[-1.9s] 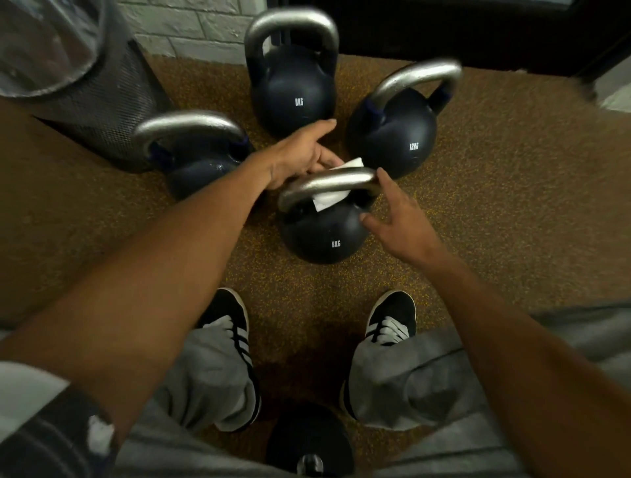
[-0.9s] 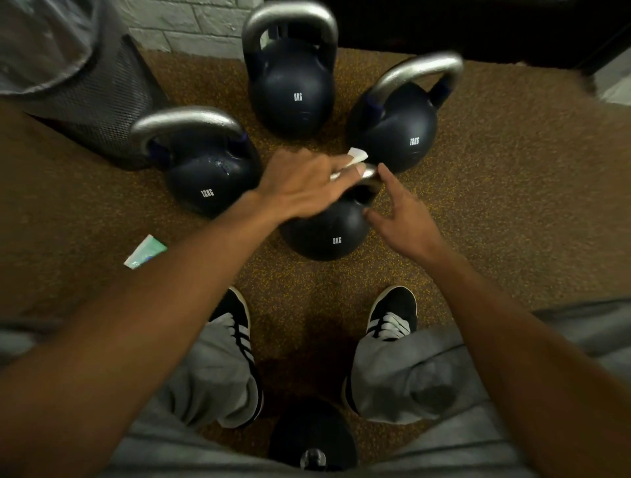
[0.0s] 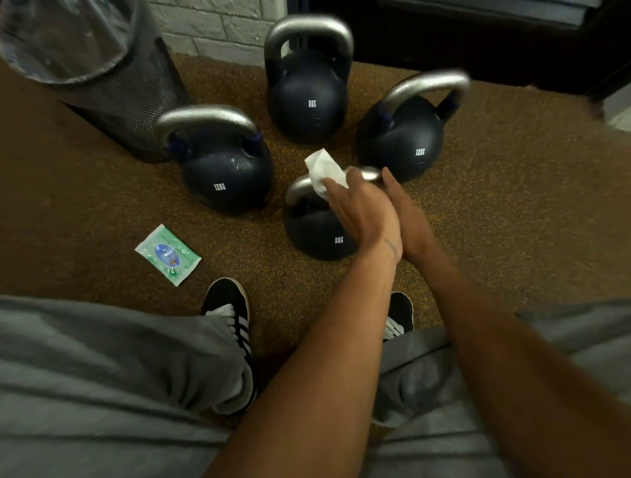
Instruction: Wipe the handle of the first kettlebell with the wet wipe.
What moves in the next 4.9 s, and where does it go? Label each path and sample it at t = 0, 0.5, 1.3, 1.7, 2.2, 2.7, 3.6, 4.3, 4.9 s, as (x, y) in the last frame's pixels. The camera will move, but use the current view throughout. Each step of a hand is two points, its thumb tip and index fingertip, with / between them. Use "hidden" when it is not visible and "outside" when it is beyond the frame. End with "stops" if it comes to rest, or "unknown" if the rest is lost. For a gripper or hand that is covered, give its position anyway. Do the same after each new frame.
white wet wipe: (324, 171) (332, 191) (333, 190) (335, 164) (311, 186) (324, 168) (329, 178) (321, 181) (319, 170)
left hand: (361, 162)/(335, 174) (295, 206)/(332, 187) (284, 194)/(338, 181) (278, 183)/(328, 179) (319, 164)/(314, 181) (359, 197)/(325, 163) (333, 192)/(328, 164) (325, 194)/(325, 162) (335, 208)/(315, 163)
right hand: (358, 209)/(376, 180) (380, 201)/(385, 164) (376, 211)/(385, 167) (375, 210)/(387, 166) stops

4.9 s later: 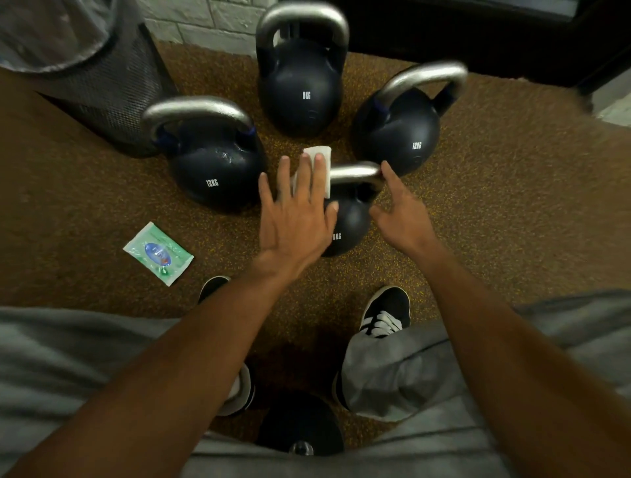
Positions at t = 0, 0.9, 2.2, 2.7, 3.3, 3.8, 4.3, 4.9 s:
white wet wipe: (317, 166) (300, 184) (286, 194) (283, 190) (297, 186) (298, 190) (291, 191) (284, 190)
left hand: (334, 205)/(313, 159) (302, 195)/(282, 147) (309, 240)/(274, 192) (308, 243)/(278, 196) (308, 248)/(279, 193) (314, 248)/(276, 193) (311, 248)/(279, 194) (305, 249)/(279, 196)
right hand: (369, 208)/(384, 160) (309, 194)/(299, 155) (299, 216)/(283, 178) (296, 226)/(279, 190) (274, 155)/(290, 175) (274, 140)/(298, 191) (262, 158)/(282, 174) (294, 215)/(284, 191)

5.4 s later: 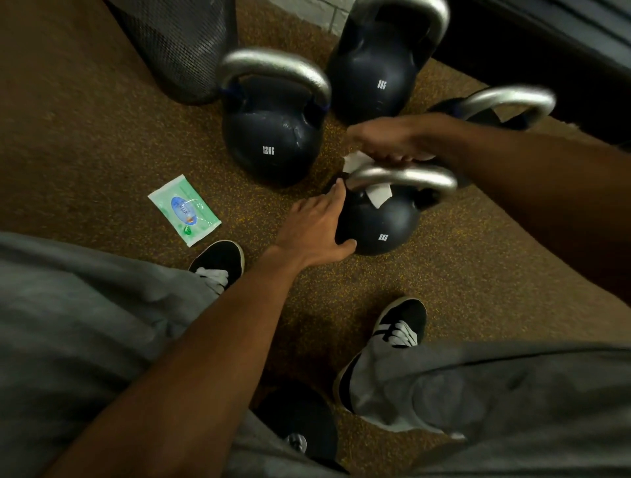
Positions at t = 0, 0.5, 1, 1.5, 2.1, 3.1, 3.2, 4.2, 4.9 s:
white wet wipe: (368, 177) (341, 184) (358, 169) (365, 175) (357, 173) (376, 196) (373, 181) (365, 189) (351, 175)
left hand: (355, 244)/(341, 179) (353, 237)/(341, 196) (331, 183)/(340, 146) (357, 180)/(370, 154) (340, 177)/(350, 145) (333, 191)/(347, 163) (335, 198)/(347, 164) (357, 205)/(352, 159) (352, 165)/(348, 149)
right hand: (343, 138)/(363, 159) (341, 191)/(351, 182) (354, 217)/(354, 171) (349, 228)/(355, 207) (354, 188)/(346, 175) (398, 199)/(374, 176) (394, 189)/(370, 170) (367, 212)/(364, 174) (361, 201)/(354, 175)

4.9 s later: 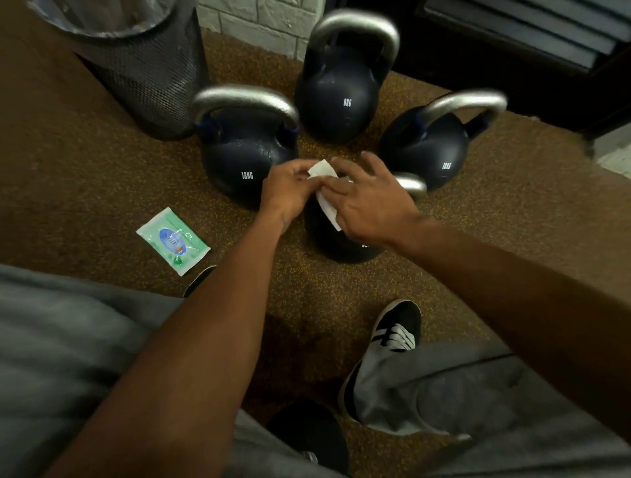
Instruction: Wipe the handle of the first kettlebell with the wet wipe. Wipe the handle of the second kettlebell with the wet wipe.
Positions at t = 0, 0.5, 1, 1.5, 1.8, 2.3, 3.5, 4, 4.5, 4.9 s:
white wet wipe: (325, 190) (335, 173) (361, 173) (360, 138) (380, 149) (402, 156) (428, 149) (435, 150) (426, 133) (422, 141)
left hand: (326, 180)/(321, 166) (316, 207)/(317, 189) (320, 208)/(318, 193) (325, 193)/(318, 174) (367, 136)/(369, 124) (403, 149)/(398, 152) (421, 151)/(405, 138) (400, 150)/(378, 130) (410, 126)/(407, 129) (412, 114)/(421, 137)
right hand: (337, 213)/(329, 189) (340, 143)/(346, 158) (363, 152)/(364, 178) (371, 132)/(361, 146) (403, 144)/(388, 149) (410, 154)/(400, 150) (466, 140)/(453, 138) (453, 140)/(436, 138) (451, 125)/(435, 122) (425, 130)/(421, 132)

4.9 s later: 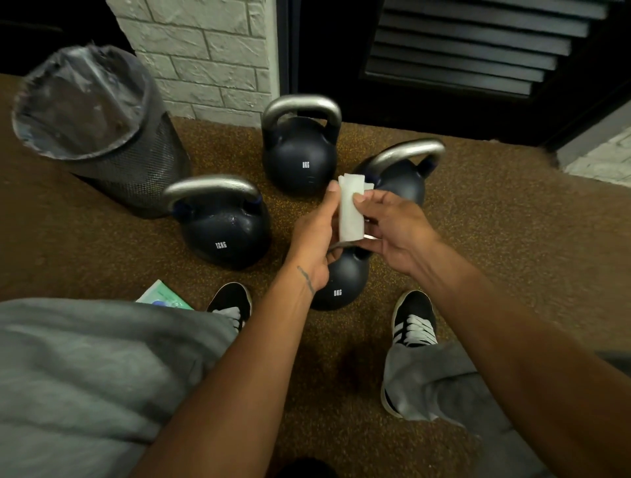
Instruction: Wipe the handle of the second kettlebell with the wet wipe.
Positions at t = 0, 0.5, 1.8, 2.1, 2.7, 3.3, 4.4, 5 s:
white wet wipe: (352, 207) (366, 193) (462, 161) (443, 153) (439, 146) (447, 148) (438, 155) (439, 148)
left hand: (337, 188)/(352, 202) (364, 194)/(354, 181) (433, 187)/(430, 145) (428, 189)/(426, 145) (427, 189)/(425, 145) (427, 188)/(425, 146) (423, 189)/(425, 145) (421, 184)/(427, 142)
right hand: (352, 198)/(351, 199) (366, 196)/(365, 191) (471, 163)/(474, 149) (447, 166)/(448, 146) (457, 145)/(438, 136) (449, 139)/(434, 149) (439, 156)/(447, 147) (433, 155)/(445, 138)

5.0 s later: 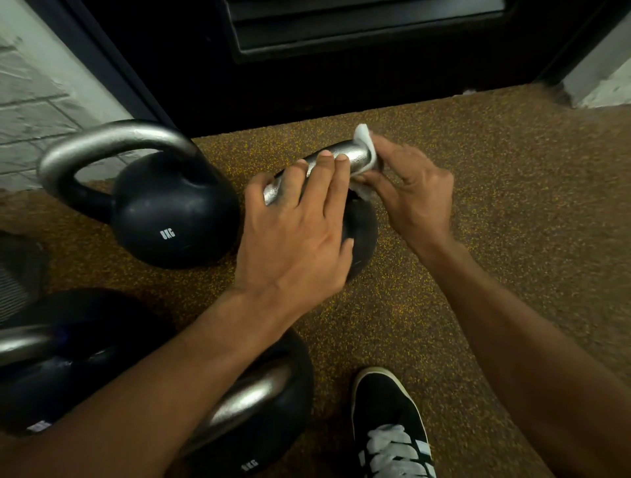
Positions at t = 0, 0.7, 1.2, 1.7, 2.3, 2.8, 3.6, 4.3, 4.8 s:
white wet wipe: (366, 153) (358, 150) (370, 156) (364, 157) (354, 150) (350, 150) (366, 167) (361, 179) (363, 187)
left hand: (345, 235)/(329, 157) (346, 237)/(328, 157) (348, 240)/(330, 159) (348, 235)/(330, 156) (350, 236)/(330, 156) (346, 234)/(328, 156) (348, 235)/(329, 155) (320, 216)/(326, 157) (321, 214)/(328, 158)
right hand: (357, 170)/(371, 132) (358, 167)/(365, 129) (370, 156)/(357, 161) (371, 165)/(363, 135) (361, 130)/(360, 165) (355, 125)/(350, 159) (358, 155)/(346, 174) (357, 184)/(323, 173) (406, 166)/(322, 171)

